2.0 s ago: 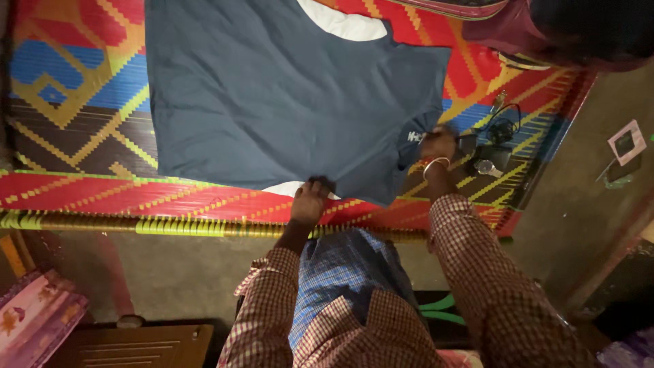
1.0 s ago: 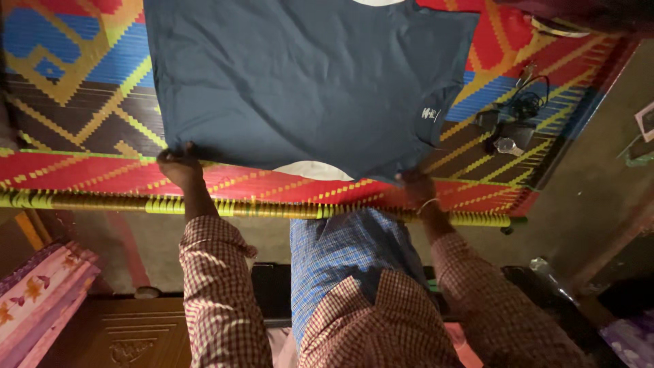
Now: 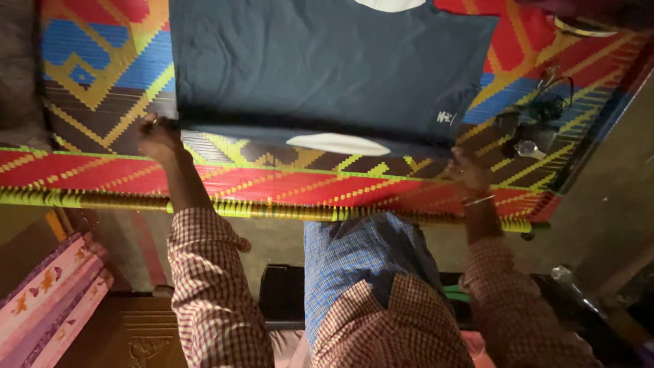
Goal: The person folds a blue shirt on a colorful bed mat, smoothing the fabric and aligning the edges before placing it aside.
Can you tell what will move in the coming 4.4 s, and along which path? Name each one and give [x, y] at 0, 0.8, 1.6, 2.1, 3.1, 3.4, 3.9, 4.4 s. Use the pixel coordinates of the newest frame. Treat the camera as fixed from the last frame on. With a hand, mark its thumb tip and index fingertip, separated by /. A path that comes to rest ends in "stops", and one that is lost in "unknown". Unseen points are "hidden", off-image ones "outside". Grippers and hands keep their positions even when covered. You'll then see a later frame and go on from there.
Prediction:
blue shirt with white panels: [325, 74] [323, 63] [319, 57] [312, 70] [316, 82] [313, 86] [307, 86] [306, 88]
left hand: [150, 110]/[148, 110] [293, 100]/[295, 88] [254, 79]/[216, 71] outside [159, 34]/[156, 32] [163, 40]/[158, 32] [272, 77]/[274, 62] [217, 70]/[196, 59]
right hand: [454, 154]/[454, 146] [444, 117]/[446, 116] [458, 85]/[464, 76] [471, 48]/[474, 30] [470, 93]/[473, 91] [446, 89]/[450, 81] [367, 89]/[367, 77] [409, 101]/[416, 94]

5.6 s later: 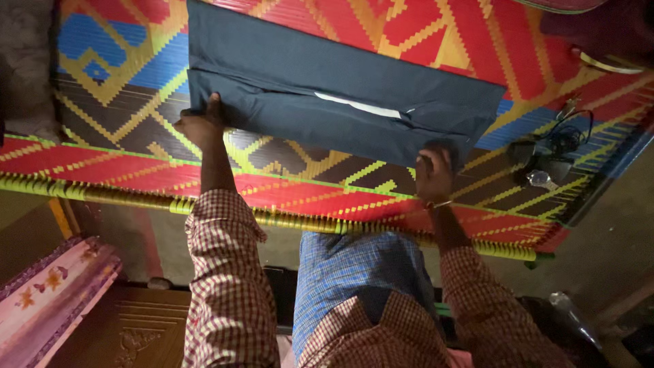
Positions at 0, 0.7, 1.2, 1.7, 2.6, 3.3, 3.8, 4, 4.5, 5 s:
blue shirt with white panels: [337, 92] [335, 96] [340, 99] [341, 104] [372, 109] [377, 108] [377, 104] [376, 100] [374, 97] [410, 115]
left hand: [217, 95]/[188, 113] [202, 100]/[184, 92] [210, 68]/[186, 75] [218, 67]/[201, 76] [325, 139]/[332, 110] [328, 158]/[320, 152] [285, 128]/[259, 117] [285, 132]/[261, 123] [281, 128]/[272, 124] [339, 156]/[331, 149]
right hand: [419, 157]/[422, 151] [388, 137]/[392, 123] [389, 165]/[393, 157] [388, 169]/[392, 161] [369, 148]/[372, 140] [341, 62]/[345, 52] [334, 69]/[345, 62] [346, 55]/[353, 46] [324, 92]/[326, 84] [332, 71]/[338, 66]

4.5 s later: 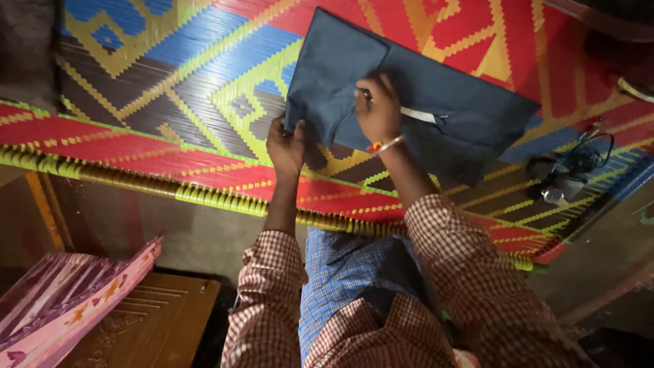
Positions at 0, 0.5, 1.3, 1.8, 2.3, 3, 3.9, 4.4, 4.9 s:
blue shirt with white panels: [407, 102] [444, 126] [455, 129] [453, 122] [454, 119] [458, 125] [464, 123] [461, 132] [451, 124]
left hand: [303, 123]/[293, 118] [365, 161]/[358, 153] [405, 182]/[411, 173] [380, 168]/[372, 170] [367, 155]/[364, 153] [375, 152]/[372, 164] [372, 142]/[347, 127] [398, 160]/[391, 155] [458, 182]/[465, 172]
right hand: [357, 91]/[360, 84] [366, 70]/[372, 64] [447, 95]/[451, 100] [443, 105]/[457, 98] [422, 154]/[426, 154] [460, 80]/[465, 76] [419, 136]/[424, 129] [391, 107]/[402, 101] [471, 127]/[475, 121]

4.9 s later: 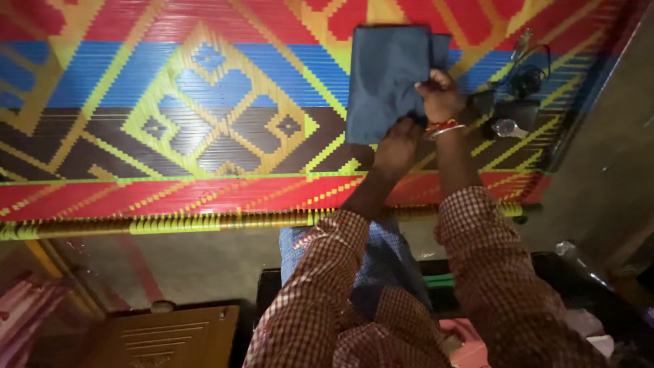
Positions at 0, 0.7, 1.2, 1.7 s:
blue shirt with white panels: [393, 84] [395, 81] [397, 81] [402, 105]
left hand: [415, 140]/[419, 127] [385, 169]/[395, 149] [341, 186]/[342, 176] [331, 221]/[327, 212]
right hand: [415, 82]/[417, 76] [402, 86]/[439, 76] [406, 77]/[437, 72] [413, 108]/[413, 92]

